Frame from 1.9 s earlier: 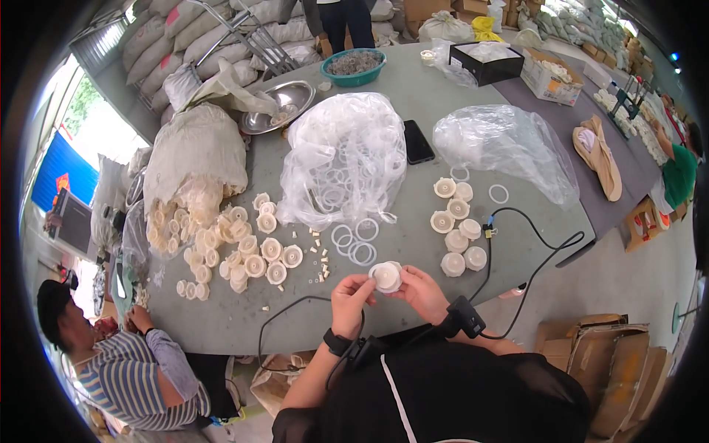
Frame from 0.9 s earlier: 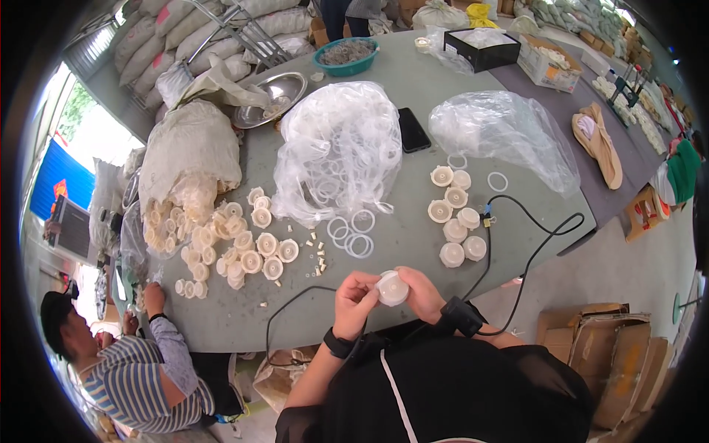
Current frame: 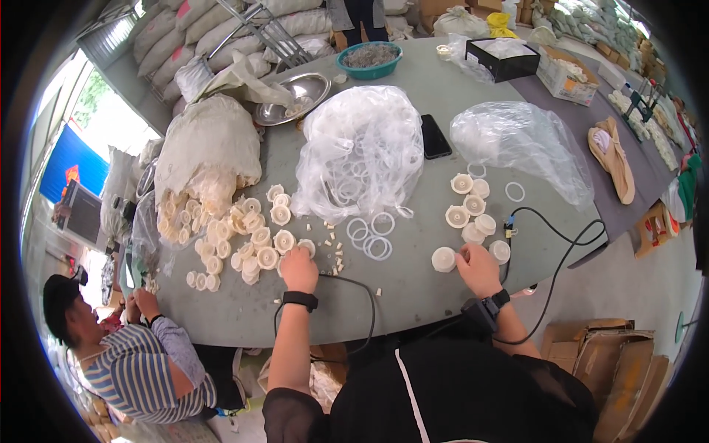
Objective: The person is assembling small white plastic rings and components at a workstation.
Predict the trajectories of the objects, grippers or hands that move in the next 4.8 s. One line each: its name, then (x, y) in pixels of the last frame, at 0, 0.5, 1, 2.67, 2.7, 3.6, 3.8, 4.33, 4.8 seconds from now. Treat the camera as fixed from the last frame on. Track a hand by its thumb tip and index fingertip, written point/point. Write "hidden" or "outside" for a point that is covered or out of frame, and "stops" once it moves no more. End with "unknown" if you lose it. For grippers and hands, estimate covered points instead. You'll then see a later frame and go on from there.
white plastic cap: (305, 248) (401, 278) (417, 266) (467, 238) (463, 238) (452, 236) stops
white plastic cap: (290, 264) (290, 264) (290, 264) (283, 264) (283, 264) (417, 271) (421, 269) (407, 263) (410, 269)
translucent plastic ring: hidden hidden (376, 249) (376, 249) (376, 249) (376, 249) (372, 258) (407, 271) (411, 273)
left hand: (311, 259)/(306, 255) (386, 262)/(384, 253) (377, 254)/(372, 249) (302, 269)/(295, 263) (298, 270)/(291, 265) (372, 251)/(364, 247) (364, 253)/(358, 249) (390, 266)/(390, 263) (395, 280)/(398, 273)
right hand: (462, 255)/(464, 251) (412, 277)/(407, 277) (425, 266)/(421, 268) (468, 245)/(469, 238) (471, 245)/(475, 234) (426, 267)/(420, 268) (434, 263)/(427, 265) (420, 267)/(413, 265) (426, 270)/(415, 270)

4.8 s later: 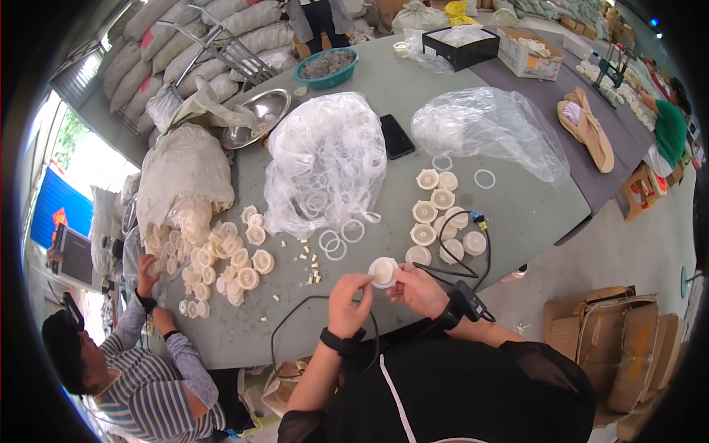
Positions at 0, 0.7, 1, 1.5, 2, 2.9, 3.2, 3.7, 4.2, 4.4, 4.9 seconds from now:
white plastic cap: (383, 272) (381, 282) (383, 297) (374, 230) stops
white plastic cap: hidden hidden hidden hidden hidden hidden (267, 267) (392, 294) (396, 284) (394, 280) (389, 274)
translucent plastic ring: (352, 230) (352, 230) (352, 230) (352, 230) (352, 230) (352, 230) (352, 230) (352, 230) (350, 237) (348, 248) (383, 275)
left hand: (369, 286)/(369, 278) (360, 283)/(364, 279) (370, 277)/(379, 286) (358, 278)/(354, 266) (356, 287)/(358, 280) (273, 267)/(269, 256) (267, 273)/(266, 267) (370, 276)/(367, 270) (344, 251)/(341, 245) (348, 256)/(344, 255) (364, 277)/(369, 277)
right hand: (398, 271)/(388, 273) (396, 283)/(387, 284) (394, 277)/(384, 285) (455, 238)/(453, 250) (524, 222)/(531, 207) (558, 290)/(561, 294) (485, 251)/(480, 259) (398, 281)/(392, 283) (402, 276)/(399, 283) (406, 268)/(398, 276) (400, 279)/(397, 282)

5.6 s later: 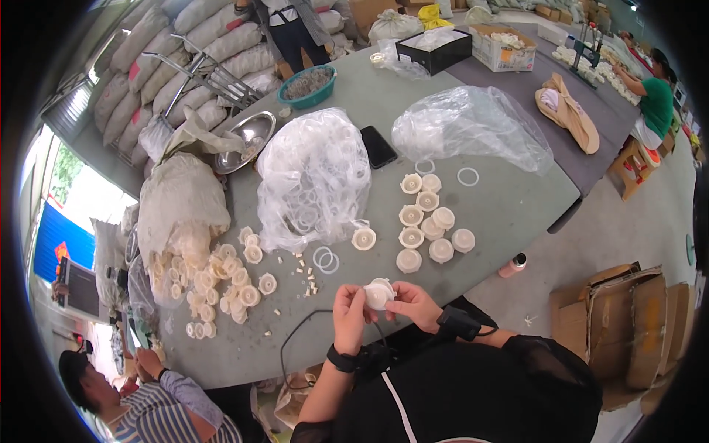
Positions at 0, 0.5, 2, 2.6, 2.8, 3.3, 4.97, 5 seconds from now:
white plastic cap: (379, 293) (391, 309) (441, 221) (432, 227) stops
white plastic cap: (251, 240) (251, 240) (258, 251) (368, 285) (390, 282) (393, 273) (384, 279) (383, 279)
translucent plastic ring: (322, 257) (322, 257) (322, 257) (322, 257) (322, 257) (343, 252) (384, 281) (384, 281)
left hand: (363, 290)/(364, 293) (380, 289)/(385, 289) (268, 266)/(260, 253) (366, 281)/(367, 279) (345, 270)/(338, 261) (336, 264)/(336, 263) (373, 293)/(372, 290) (373, 294)/(372, 291)
right hand: (388, 303)/(383, 298) (392, 286)/(387, 303) (416, 239)/(414, 244) (377, 296)/(369, 283) (397, 284)/(391, 279) (402, 279)/(397, 271) (399, 271)/(386, 273) (399, 271)/(385, 273)

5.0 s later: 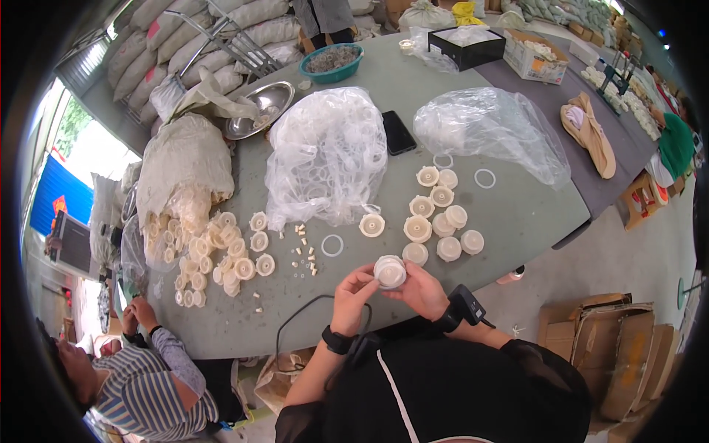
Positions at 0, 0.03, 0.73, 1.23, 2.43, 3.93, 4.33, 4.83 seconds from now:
white plastic cap: (389, 271) (388, 271) (383, 282) (387, 288) (425, 244) (439, 233) stops
white plastic cap: (265, 265) (265, 265) (265, 265) (265, 265) (265, 265) (377, 268) (385, 269) (379, 273)
translucent plastic ring: (332, 245) (332, 245) (332, 245) (332, 245) (332, 245) (375, 270) (383, 274) hidden
left hand: (376, 284)/(375, 281) (376, 285)/(375, 282) (366, 279)/(370, 277) (369, 288)/(370, 287) (299, 269)/(292, 266) (378, 287)/(378, 281) (381, 285)/(376, 278) (367, 284)/(364, 277)
right hand: (406, 266)/(392, 265) (406, 265)/(391, 265) (395, 283)/(380, 284) (399, 280)/(387, 282) (437, 238)/(434, 233) (390, 275)/(380, 271) (397, 275)/(386, 267) (390, 282)/(380, 272)

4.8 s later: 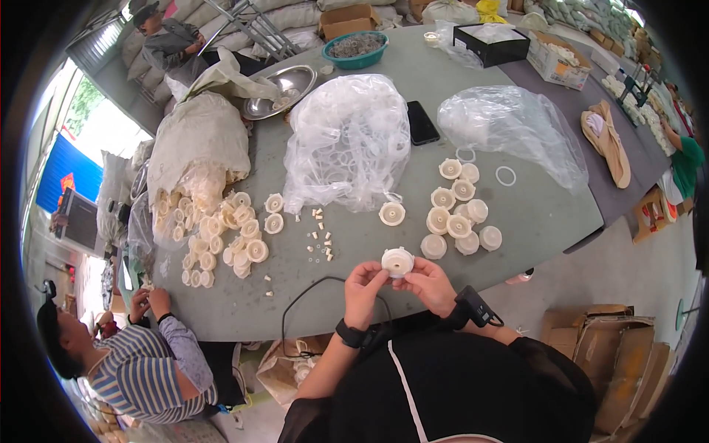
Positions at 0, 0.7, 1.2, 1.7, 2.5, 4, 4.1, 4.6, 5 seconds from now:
white plastic cap: (397, 262) (394, 265) (245, 266) (187, 293) (187, 293) (187, 293) (187, 293) hidden hidden
white plastic cap: (256, 250) (256, 250) (256, 250) (256, 250) (274, 253) (402, 275) (400, 274) (396, 278) (389, 280)
left hand: (383, 272)/(381, 266) (389, 280)/(388, 263) (243, 279)/(247, 275) (203, 303)/(204, 305) (281, 263)/(271, 246) (345, 187)/(340, 178) (326, 189)/(322, 184) (383, 151)/(380, 128) (391, 153)/(382, 131)
right hand: (407, 272)/(397, 262) (410, 273)/(403, 262) (412, 268)/(406, 264) (415, 266)/(409, 264) (413, 268)/(407, 267) (416, 267)/(401, 272) (414, 269)/(398, 274) (407, 274)/(393, 278) (399, 274)/(385, 281)

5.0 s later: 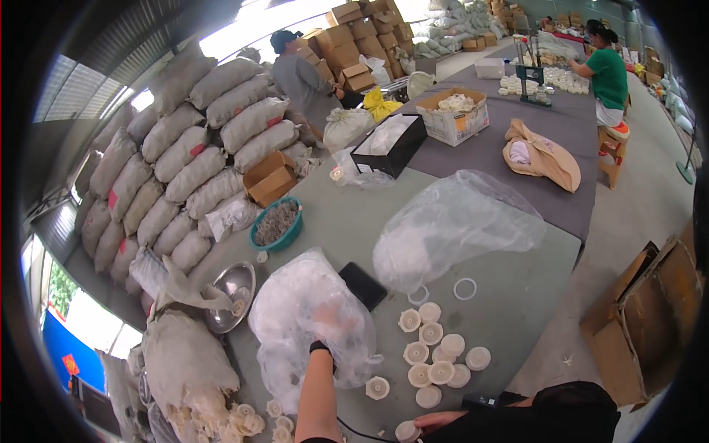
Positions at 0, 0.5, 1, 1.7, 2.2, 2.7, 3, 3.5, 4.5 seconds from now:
white plastic cap: (408, 431) (403, 428) (400, 423) (399, 416) (402, 411) (380, 428) (372, 429) (386, 425) outside
bunch of translucent plastic rings: hidden hidden (309, 375) (345, 420) stops
left hand: (354, 322)/(337, 304) (338, 326)/(329, 314) (319, 389)/(309, 378) (365, 441)/(352, 428) outside outside outside outside outside
right hand: (414, 422)/(405, 432) (411, 420)/(402, 431) (412, 419)/(401, 430) (412, 412)/(401, 420) (414, 409)/(403, 416) (394, 425)/(379, 428) (382, 429)/(371, 432) (394, 423)/(384, 426) outside

